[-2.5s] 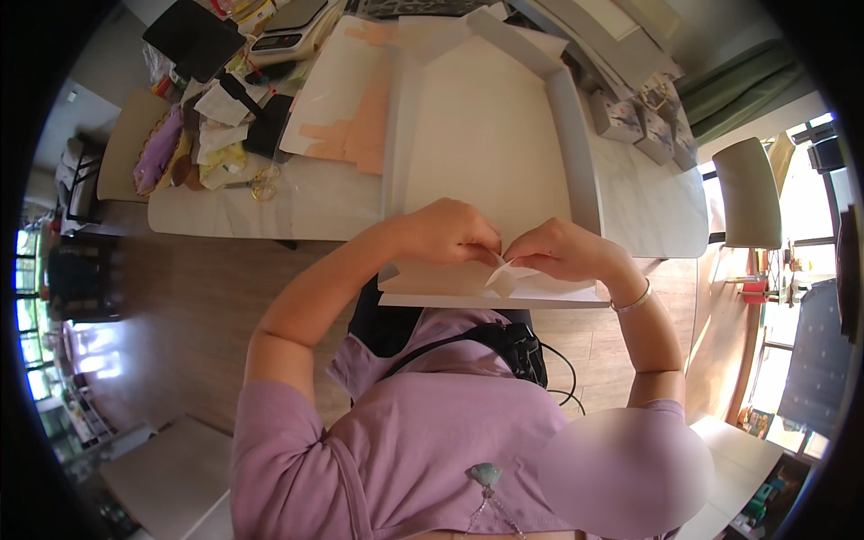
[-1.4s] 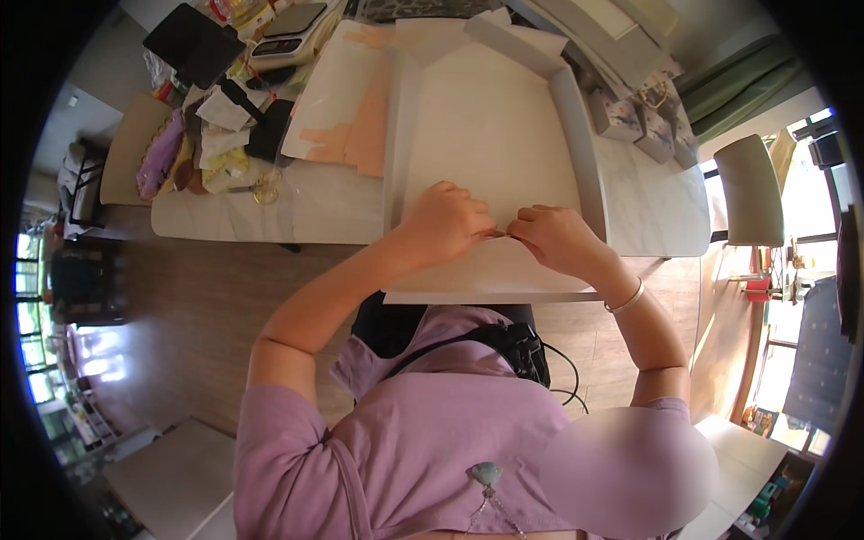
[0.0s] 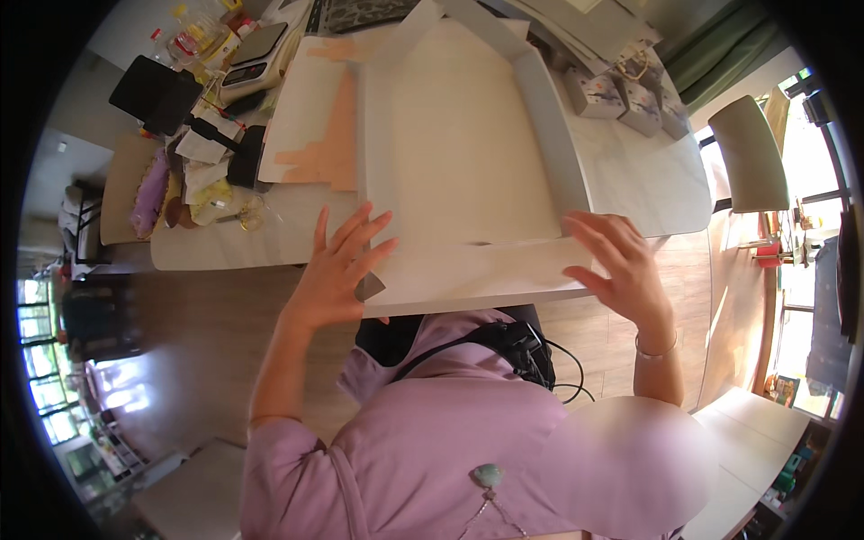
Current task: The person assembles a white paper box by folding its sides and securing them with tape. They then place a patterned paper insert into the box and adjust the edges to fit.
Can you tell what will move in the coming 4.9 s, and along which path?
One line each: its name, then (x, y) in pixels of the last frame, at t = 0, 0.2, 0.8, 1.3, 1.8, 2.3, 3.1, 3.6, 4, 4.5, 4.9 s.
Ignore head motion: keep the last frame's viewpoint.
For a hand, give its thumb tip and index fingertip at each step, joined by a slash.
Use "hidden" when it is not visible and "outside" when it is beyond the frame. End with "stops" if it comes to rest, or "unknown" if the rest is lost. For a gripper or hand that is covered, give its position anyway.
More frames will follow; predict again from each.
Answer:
white paper box: (462, 151) (464, 152) (466, 153) (463, 154) (467, 154) (477, 150) (468, 121) (454, 110) (450, 112) (456, 109) (444, 110)
left hand: (391, 312)/(401, 242) (400, 313)/(409, 252) (392, 289)/(411, 258) (396, 277)/(401, 261) (388, 265)/(379, 264) (360, 263)/(352, 257) (343, 217)/(338, 228) (392, 221)/(369, 189) (434, 223)/(417, 183) (398, 224)/(393, 176) (382, 226)/(365, 202)
right hand: (566, 266)/(568, 222) (518, 259)/(505, 232) (510, 255)/(516, 235) (504, 258)/(514, 235) (632, 238)/(609, 202) (581, 267)/(577, 217) (561, 236)/(568, 192) (550, 225)/(554, 188) (553, 226)/(557, 191) (480, 217)/(479, 182) (486, 218)/(486, 190)

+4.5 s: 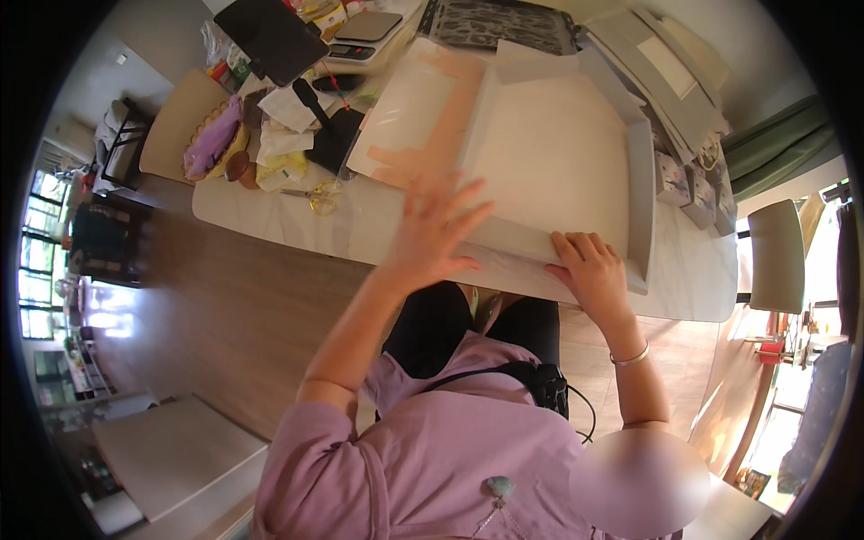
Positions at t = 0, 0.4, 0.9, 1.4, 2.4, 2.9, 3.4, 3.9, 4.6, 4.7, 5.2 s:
white paper box: (556, 162) (548, 161) (556, 171) (556, 185) (536, 202) (528, 200) (527, 194) (525, 188) (540, 179) (555, 180) (549, 178)
left hand: (474, 253)/(489, 208) (459, 251)/(451, 224) (511, 272)/(512, 251) (496, 286)/(494, 267) (503, 313)/(510, 307) (499, 309)/(506, 305) (493, 301)/(503, 297) (521, 300)/(523, 298) (442, 256)/(447, 240) (456, 262)/(465, 239) (468, 267)/(460, 229)
right hand: (549, 268)/(559, 236) (556, 270)/(564, 245) (552, 278)/(555, 255) (585, 312)/(585, 294) (558, 345)/(564, 327) (565, 338)/(564, 335) (576, 322)/(577, 323) (577, 311)/(575, 311) (561, 299)/(559, 280) (515, 283)/(513, 261) (463, 244)/(466, 251)

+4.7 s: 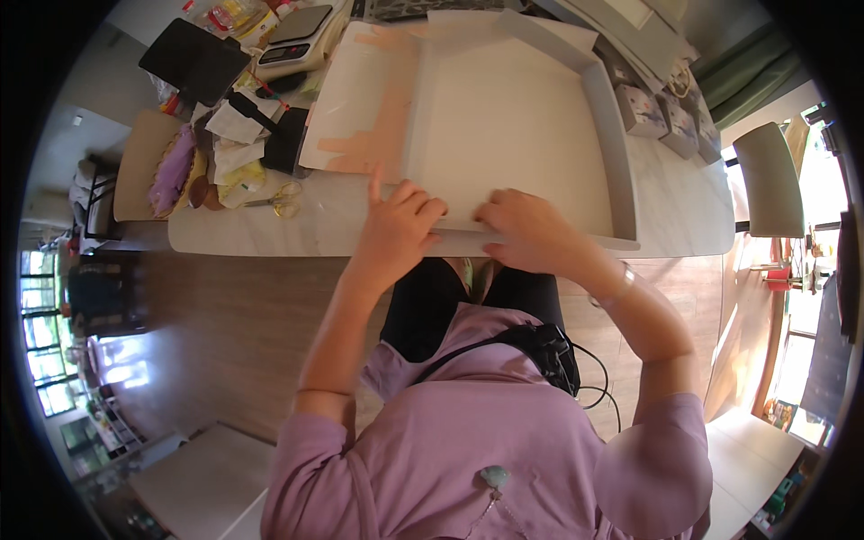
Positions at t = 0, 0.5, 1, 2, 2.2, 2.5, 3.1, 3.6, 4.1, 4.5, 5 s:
white paper box: (516, 132) (508, 131) (508, 135) (510, 145) (515, 143) (503, 140) (497, 153) (506, 149) (496, 147) (517, 108) (505, 123)
left hand: (430, 236)/(432, 211) (443, 239)/(424, 202) (429, 246)/(418, 230) (395, 253)/(412, 218) (409, 260)/(416, 222) (394, 246)/(394, 220) (418, 262)/(431, 255) (415, 237)/(431, 225) (465, 272)/(473, 272) (382, 175)/(391, 175) (382, 126)/(350, 100)
right hand: (494, 246)/(488, 224) (432, 217)/(437, 223) (446, 247)/(445, 236) (431, 253)/(429, 244) (431, 251)/(430, 243) (562, 256)/(556, 247) (572, 287)/(574, 290) (570, 289)/(573, 292) (580, 221)/(580, 222) (599, 199)/(605, 196) (514, 217)/(513, 217)

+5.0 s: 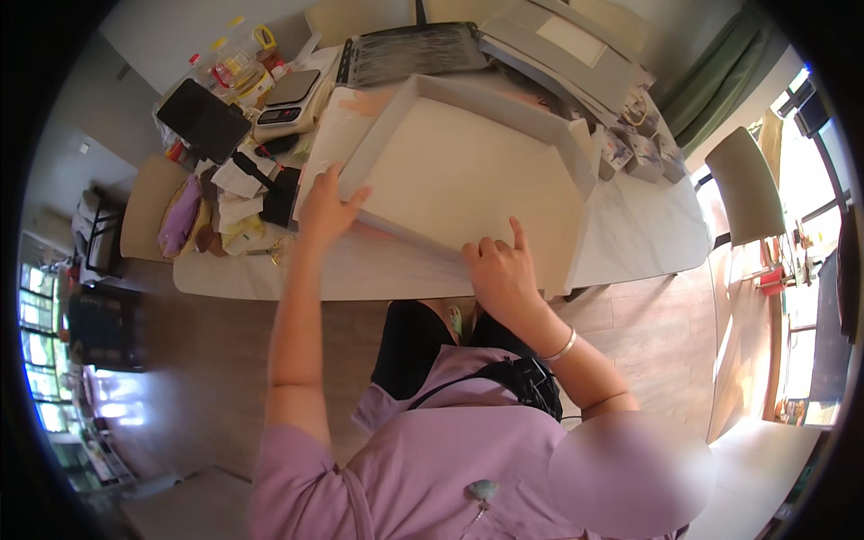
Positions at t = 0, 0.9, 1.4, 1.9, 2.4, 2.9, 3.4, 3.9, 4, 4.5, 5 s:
white paper box: (470, 175) (455, 187) (451, 182) (448, 186) (450, 178) (448, 180) (447, 182) (444, 180) (443, 180) (438, 178) (446, 175)
left hand: (365, 184)/(337, 161) (395, 244)/(405, 244) (349, 200)/(366, 196) (378, 267)/(382, 244) (431, 223)/(433, 218) (428, 239)/(439, 239) (428, 259)/(442, 255) (416, 259)/(427, 232) (408, 270)/(416, 231) (376, 313)/(349, 267) (364, 289)/(364, 272)
right hand: (482, 260)/(480, 260) (606, 246)/(618, 196) (551, 289)/(555, 247) (578, 261)/(573, 246) (487, 241)/(497, 238) (477, 245)/(478, 250) (469, 252)/(467, 255) (479, 251)/(481, 244) (484, 253)/(485, 242) (465, 280)/(473, 261) (473, 241)/(470, 238)

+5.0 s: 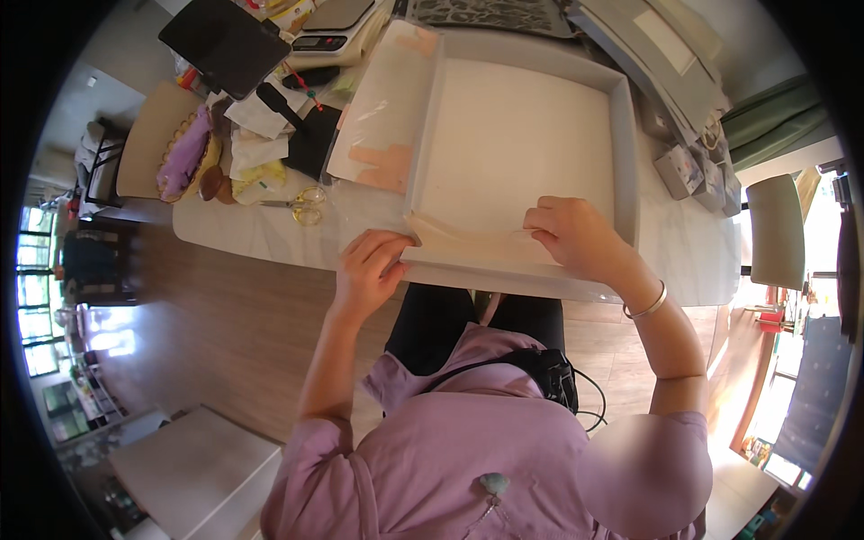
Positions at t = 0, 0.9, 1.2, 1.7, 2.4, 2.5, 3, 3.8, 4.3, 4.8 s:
white paper box: (521, 151) (534, 145) (533, 136) (545, 143) (545, 132) (545, 136) (558, 132) (559, 135) (553, 130) (551, 127)
left hand: (400, 262)/(404, 245) (440, 222)/(467, 180) (434, 233)/(473, 195) (440, 231)/(469, 206) (433, 211)/(459, 166) (439, 213)/(464, 164) (445, 196)/(483, 137) (446, 188)/(457, 134) (451, 188)/(457, 134) (475, 202)/(482, 161)
right hand: (537, 233)/(535, 230) (546, 254)/(527, 216) (643, 253)/(647, 215) (593, 280)/(617, 252) (614, 252)/(618, 238) (615, 248)/(625, 221) (601, 249)/(618, 202) (611, 246)/(630, 200) (597, 223)/(603, 188) (585, 231)/(595, 205)

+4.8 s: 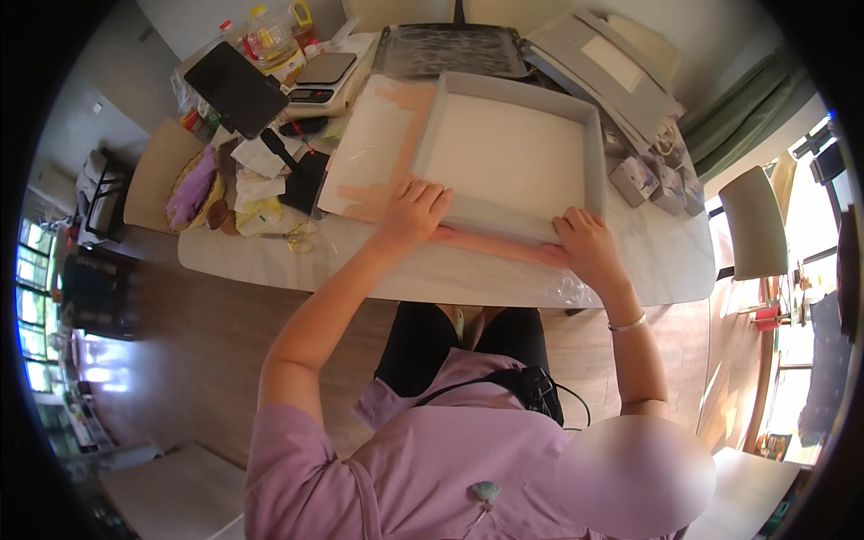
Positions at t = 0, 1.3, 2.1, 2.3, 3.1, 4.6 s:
white paper box: (508, 157) (504, 197) (498, 200) (500, 199) (482, 205) (480, 197)
left hand: (447, 231)/(450, 193) (469, 283)/(466, 266) (465, 291)/(464, 274) (491, 302)/(496, 291) (504, 308)/(505, 295) (516, 307)/(509, 289)
right hand: (549, 247)/(555, 222) (543, 296)/(548, 295) (542, 313)/(544, 307) (543, 310)/(543, 307) (552, 304)/(551, 298) (550, 302)/(547, 297)

